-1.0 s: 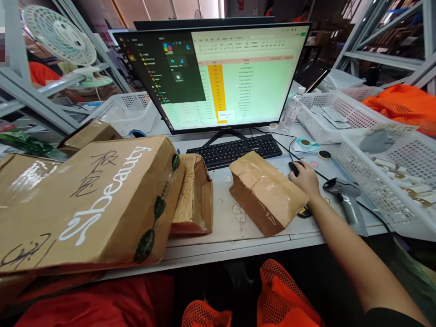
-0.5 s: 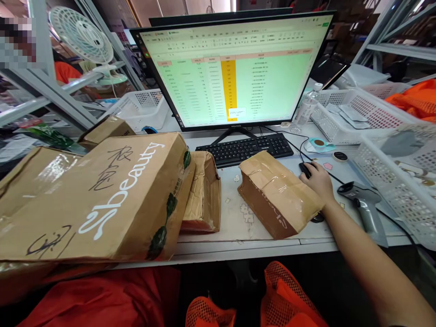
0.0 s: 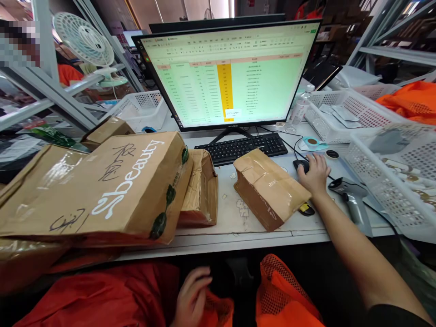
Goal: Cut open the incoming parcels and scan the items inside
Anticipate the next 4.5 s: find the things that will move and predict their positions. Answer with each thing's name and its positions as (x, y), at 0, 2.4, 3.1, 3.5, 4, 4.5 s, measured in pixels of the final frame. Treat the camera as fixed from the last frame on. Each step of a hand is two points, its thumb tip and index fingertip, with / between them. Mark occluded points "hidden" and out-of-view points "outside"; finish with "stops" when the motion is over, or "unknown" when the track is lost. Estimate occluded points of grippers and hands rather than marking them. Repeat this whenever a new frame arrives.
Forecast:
small taped cardboard parcel: (270, 189) (255, 225) (257, 209) (270, 199) (273, 200) (275, 200)
left hand: (213, 279)/(222, 268) (244, 257)/(221, 233) (244, 245)/(261, 207) (266, 232)/(273, 193) (265, 234)/(277, 195) (266, 236)/(276, 196)
right hand: (300, 165)/(304, 155) (258, 153)/(262, 151) (289, 160)/(292, 157) (298, 169)/(299, 160) stops

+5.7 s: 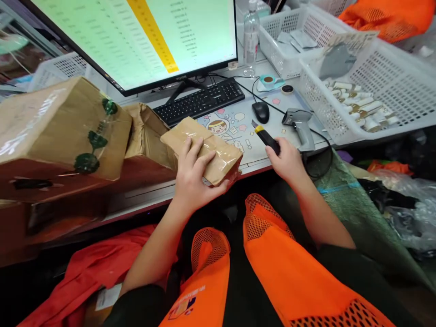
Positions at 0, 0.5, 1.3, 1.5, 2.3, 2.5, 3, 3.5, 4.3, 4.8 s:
small taped cardboard parcel: (203, 151) (203, 151) (202, 150) (205, 148) (208, 141) (208, 143) (207, 143) (210, 146) (213, 136) (214, 140)
black and yellow utility knife: (267, 139) (250, 189) (280, 153) (265, 170) (258, 159) (273, 139) (242, 144) (263, 152) hidden hidden
left hand: (230, 178)/(219, 156) (225, 181)/(216, 156) (183, 164)/(195, 139) (219, 178)/(212, 145) (230, 171)/(220, 145) (229, 172)/(219, 146) (249, 171)/(228, 150) (246, 173)/(230, 156) (216, 159)/(218, 151) (202, 161)/(210, 154)
right hand: (259, 147)/(264, 142) (250, 192)/(249, 171) (278, 163)/(278, 147) (267, 180)/(263, 162) (260, 176)/(255, 157) (275, 154)/(271, 138) (260, 154)/(257, 148) (276, 126)/(302, 133) (223, 162)/(217, 139) (216, 168)/(211, 166)

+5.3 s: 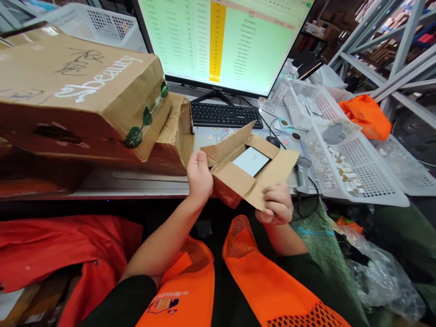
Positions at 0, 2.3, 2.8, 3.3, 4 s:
small taped cardboard parcel: (249, 170) outside hidden hidden hidden
gray barcode scanner: (303, 171) (303, 171) (303, 171) (303, 171) (307, 201)
white beauty product box: (251, 162) hidden hidden (251, 180) (213, 157)
right hand: (248, 204)/(255, 203) outside outside (331, 209)/(327, 205) (295, 213)/(290, 203)

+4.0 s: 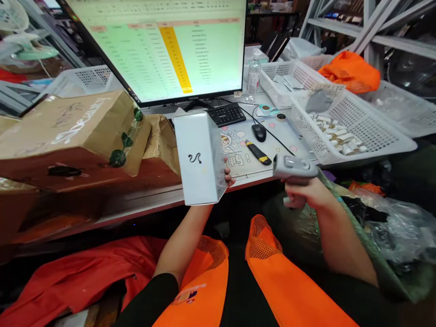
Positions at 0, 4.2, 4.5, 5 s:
cardboard beauty parcel with green leaf tape: (78, 141) (193, 183) (208, 183) (214, 177)
gray barcode scanner: (295, 173) (294, 142) (321, 149) (279, 151)
left hand: (212, 162)/(225, 159) (127, 205)/(141, 200) (186, 222)/(184, 220) (191, 200)/(201, 204)
right hand: (282, 186)/(280, 179) (296, 154)/(296, 157) (303, 166)/(301, 160) (270, 168)/(274, 162)

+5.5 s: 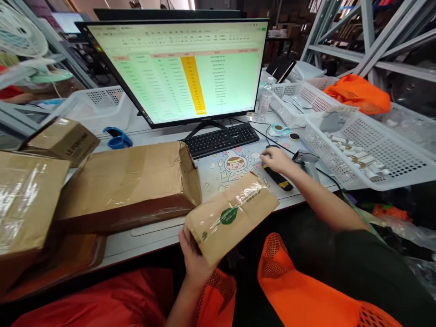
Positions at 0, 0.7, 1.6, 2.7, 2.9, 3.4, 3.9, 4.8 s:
cardboard beauty parcel with green leaf tape: (232, 218) (233, 203) (236, 185) (238, 187) (237, 184) (250, 176) (247, 185) (245, 188)
black and yellow utility knife: (278, 178) hidden (278, 173) (287, 204) (292, 188) (308, 189) (290, 221) (288, 216)
left hand: (225, 245)/(184, 225) (217, 236)/(212, 226) (266, 205)/(261, 201) (254, 210)/(254, 206) (250, 212)/(250, 208) (239, 198)/(233, 194) (263, 225)/(255, 202) (258, 221)/(256, 203)
right hand: (267, 154)/(265, 152) (234, 145)/(237, 140) (281, 180)/(283, 178) (283, 211)/(275, 197) (292, 192)/(287, 178) (305, 195)/(301, 183) (287, 228)/(280, 211) (286, 218)/(280, 202)

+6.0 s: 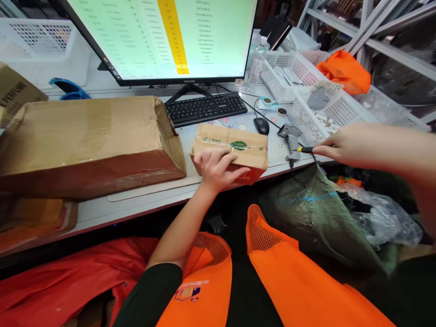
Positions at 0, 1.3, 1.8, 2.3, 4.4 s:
cardboard beauty parcel with green leaf tape: (230, 153) (221, 148) (225, 147) (223, 148) hidden
black and yellow utility knife: (310, 150) (271, 150) stops
left hand: (245, 167)/(231, 156) (232, 175)/(236, 162) (236, 180)/(221, 182) (205, 139)/(196, 133) unknown
right hand: (301, 151)/(310, 152) (252, 146)/(236, 148) (264, 134)/(248, 134) (237, 171)/(227, 162) unknown

